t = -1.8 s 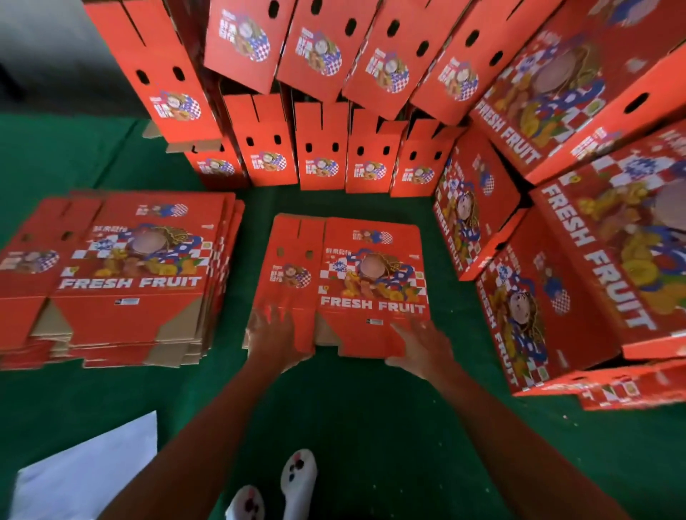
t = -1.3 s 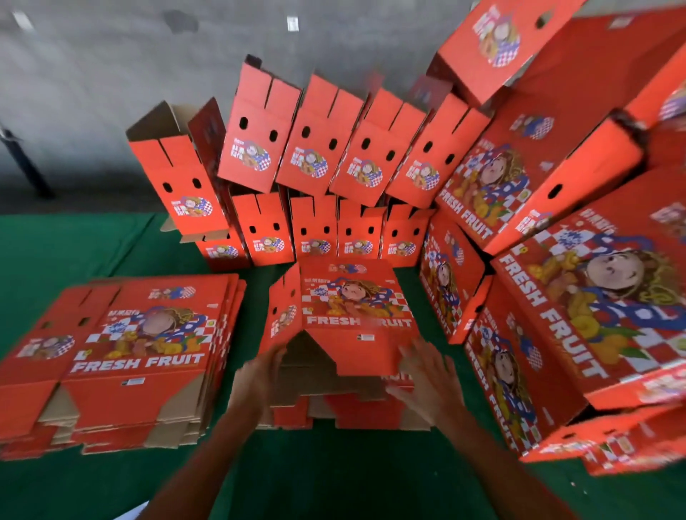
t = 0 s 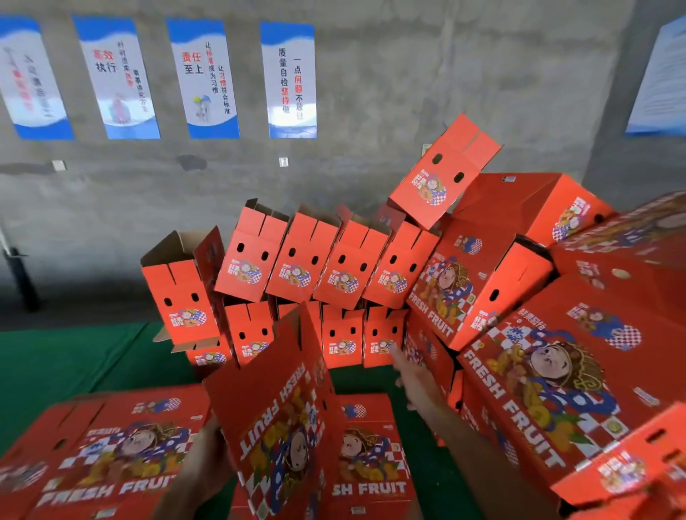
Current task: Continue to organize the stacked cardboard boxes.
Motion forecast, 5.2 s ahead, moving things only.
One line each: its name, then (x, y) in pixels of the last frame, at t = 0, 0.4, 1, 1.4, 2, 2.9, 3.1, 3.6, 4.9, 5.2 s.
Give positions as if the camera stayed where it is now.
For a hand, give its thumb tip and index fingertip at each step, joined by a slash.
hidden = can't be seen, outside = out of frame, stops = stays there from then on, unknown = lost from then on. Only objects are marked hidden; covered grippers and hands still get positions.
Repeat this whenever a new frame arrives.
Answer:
red Fresh Fruit cardboard box: (281, 423) (303, 449) (312, 435) (310, 440) (297, 442) (310, 438) (313, 438) (315, 449) (281, 461) (277, 477)
right hand: (393, 345)/(391, 372) (363, 340)/(380, 344) (381, 371)/(378, 349) (378, 371)/(378, 370) (397, 347)/(399, 356) (345, 382)/(351, 351) (341, 398)/(360, 341) (327, 409)/(340, 373) (371, 458)/(354, 445) (369, 477)/(360, 477)

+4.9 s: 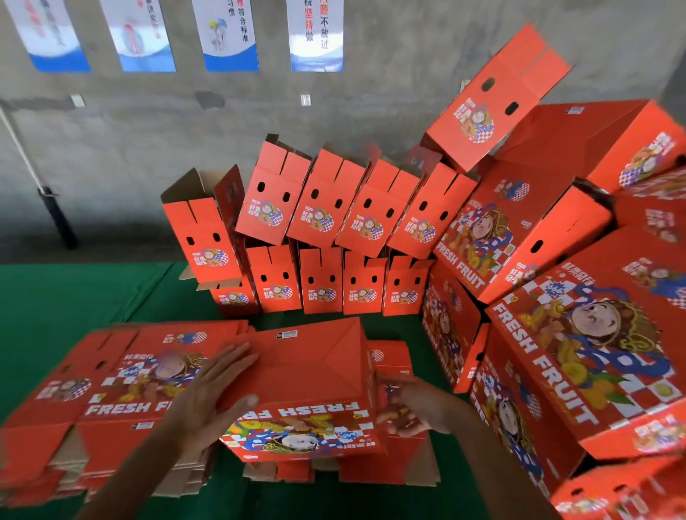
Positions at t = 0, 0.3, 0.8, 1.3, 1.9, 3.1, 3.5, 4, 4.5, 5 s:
red Fresh Fruit cardboard box: (302, 395) (298, 408) (356, 140) (411, 42) (421, 100) stops
red Fresh Fruit cardboard box: (391, 445) (391, 445) (391, 445) hidden hidden (341, 402) (351, 368) (332, 416) (356, 417) (375, 441)
left hand: (254, 394)/(255, 352) (247, 395)/(256, 362) (306, 201)/(279, 165) (377, 129)/(350, 100) (366, 178)/(357, 154) (296, 455)/(294, 440) (262, 337)/(271, 335) (240, 345)/(252, 335) (278, 358)/(273, 356) (325, 404)/(323, 379)
right hand: (390, 399)/(374, 386) (387, 415)/(378, 415) (388, 196)/(375, 151) (412, 85)/(409, 39) (406, 165)/(407, 141) (363, 475)/(363, 441) (377, 314)/(380, 314) (385, 350)/(401, 355) (439, 352)/(448, 343) (440, 365)/(440, 358)

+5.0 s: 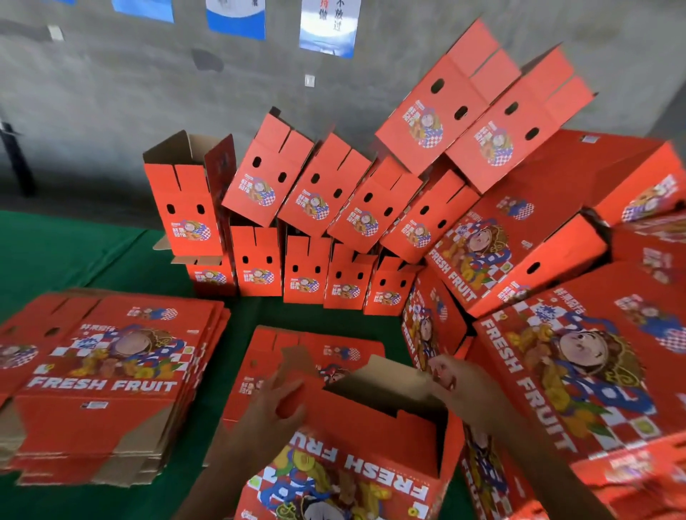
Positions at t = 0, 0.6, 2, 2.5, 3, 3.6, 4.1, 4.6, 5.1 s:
red Fresh Fruit cardboard box: (348, 445) (338, 417) (333, 426) (332, 401) (321, 393) (337, 411) (341, 413) (344, 426) (343, 464)
left hand: (304, 404)/(304, 377) (262, 343)/(266, 328) (285, 381)/(295, 367) (248, 300)/(292, 341) (251, 329)/(267, 341) (286, 384)/(310, 348) (299, 373)/(299, 325) (320, 396)/(306, 352) (336, 412)/(310, 377)
right hand: (425, 376)/(426, 368) (420, 330)/(423, 352) (359, 377)/(384, 367) (357, 368)/(413, 372) (360, 334)/(397, 358) (415, 337)/(433, 306) (379, 373)/(391, 332) (366, 406)/(370, 378) (372, 411)/(378, 395)

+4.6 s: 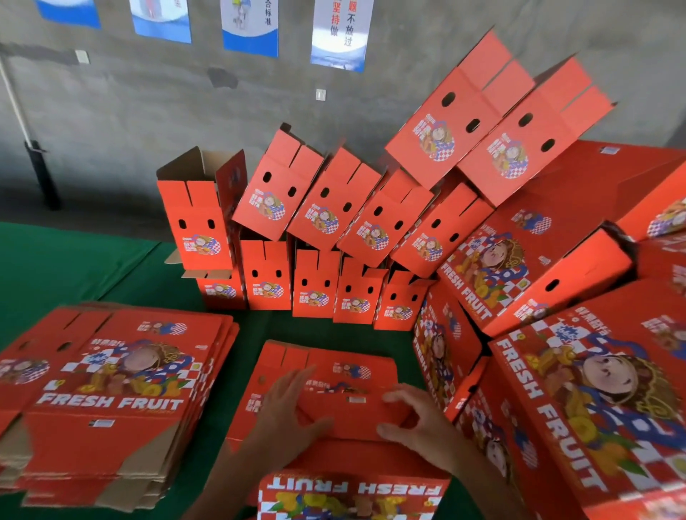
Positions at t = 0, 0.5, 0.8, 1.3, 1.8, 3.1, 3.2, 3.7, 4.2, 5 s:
red Fresh Fruit cardboard box: (354, 450) (354, 493) (352, 503) (337, 456) (331, 148) (396, 86) stops
red Fresh Fruit cardboard box: (316, 370) (316, 370) (316, 370) (316, 370) (316, 370) (316, 370) (316, 370) (316, 370) (324, 421) (339, 354)
left hand: (329, 419)/(314, 371) (346, 437)/(319, 398) (346, 435)/(302, 402) (312, 374)/(288, 387) (311, 160)/(278, 150) (321, 262)/(321, 241) (316, 310)/(315, 289) (293, 503)/(282, 427) (279, 487)/(269, 461) (229, 331)/(223, 321)
right hand: (377, 431)/(381, 400) (383, 436)/(390, 418) (437, 443)/(422, 480) (428, 447)/(416, 494) (365, 211)/(374, 180) (374, 256)/(379, 242) (366, 308)/(373, 289) (333, 485)/(349, 429) (332, 511)/(345, 451) (380, 302)/(400, 303)

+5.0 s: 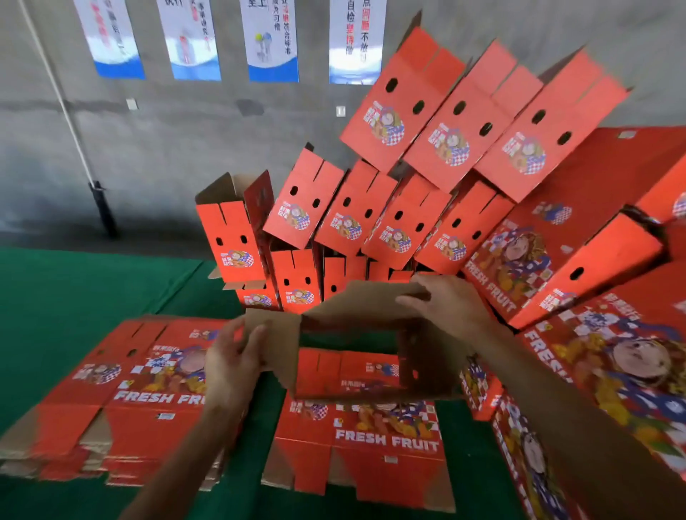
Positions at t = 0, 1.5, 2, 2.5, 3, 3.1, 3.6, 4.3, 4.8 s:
red Fresh Fruit cardboard box: (359, 341) (406, 399) (402, 406) (422, 436) (423, 456) (420, 458) (404, 473) (388, 488) (375, 468)
left hand: (264, 327)/(259, 319) (349, 391)/(384, 353) (343, 380)/(356, 352) (377, 393)/(379, 375) (357, 371)/(351, 354) (362, 363)/(354, 355) (380, 428)/(351, 379) (328, 390)/(315, 398) (298, 395)/(293, 402)
right hand: (398, 297)/(417, 297) (456, 329)/(438, 334) (457, 340)/(436, 351) (461, 374)/(450, 375) (453, 398)/(434, 384) (437, 417)/(434, 387) (410, 429)/(414, 387) (458, 451)/(463, 485) (451, 451)/(453, 471)

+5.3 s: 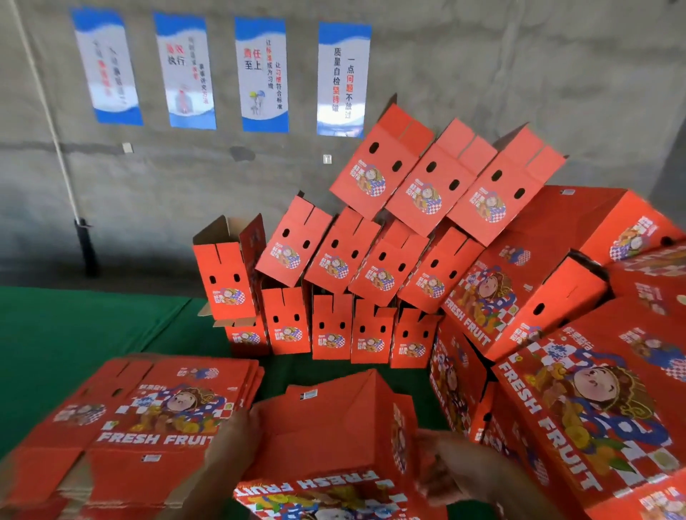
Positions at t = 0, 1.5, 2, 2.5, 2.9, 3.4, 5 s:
red Fresh Fruit cardboard box: (327, 450) (306, 152) (269, 173) (217, 268) (195, 298) stops
red Fresh Fruit cardboard box: (343, 399) (343, 399) (343, 399) (343, 399) (343, 399) (343, 399) (358, 443)
left hand: (250, 411)/(247, 412) (286, 189)/(273, 170) (255, 199)/(234, 199) (237, 260)/(224, 253) (252, 337)/(247, 321) (328, 510)/(310, 450) (280, 399)/(281, 415)
right hand: (413, 436)/(409, 444) (309, 171)/(312, 151) (295, 190)/(298, 170) (283, 242)/(289, 226) (314, 337)/(320, 325) (356, 502)/(367, 453) (406, 371)/(404, 366)

